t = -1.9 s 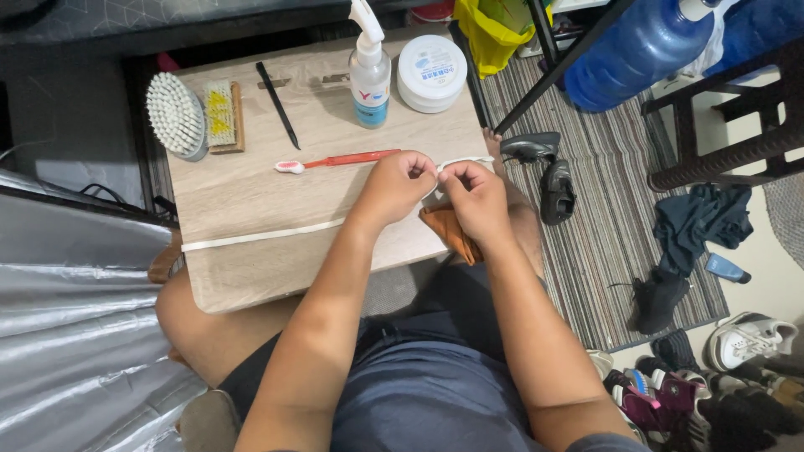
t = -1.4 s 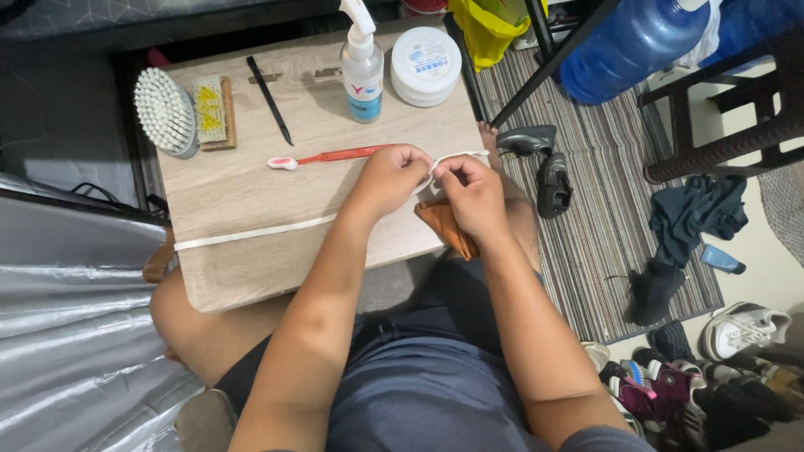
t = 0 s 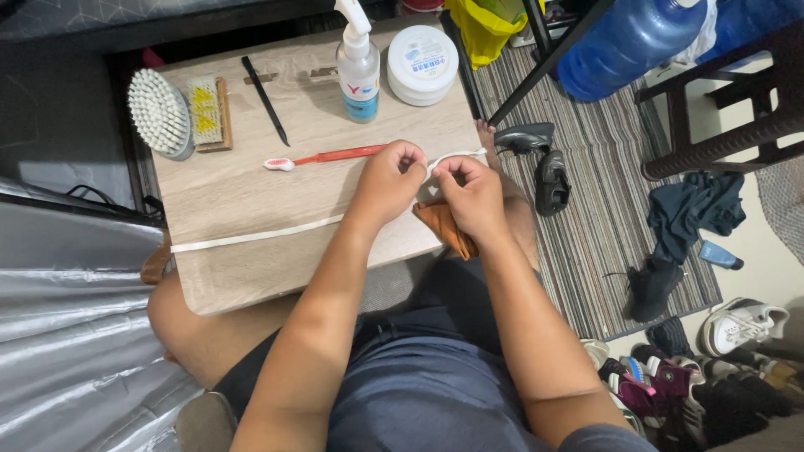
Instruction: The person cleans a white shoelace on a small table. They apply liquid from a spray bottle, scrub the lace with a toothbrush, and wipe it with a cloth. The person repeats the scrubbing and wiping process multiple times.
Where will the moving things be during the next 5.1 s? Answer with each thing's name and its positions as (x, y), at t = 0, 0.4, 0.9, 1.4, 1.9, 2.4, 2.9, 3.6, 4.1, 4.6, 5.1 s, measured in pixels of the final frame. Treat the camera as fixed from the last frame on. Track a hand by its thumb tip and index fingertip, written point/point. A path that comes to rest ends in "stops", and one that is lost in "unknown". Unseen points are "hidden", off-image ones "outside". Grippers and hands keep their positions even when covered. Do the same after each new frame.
right hand: (433, 175)/(432, 177) (434, 180)/(433, 181) (446, 177)/(443, 179) (445, 171)/(441, 174) stops

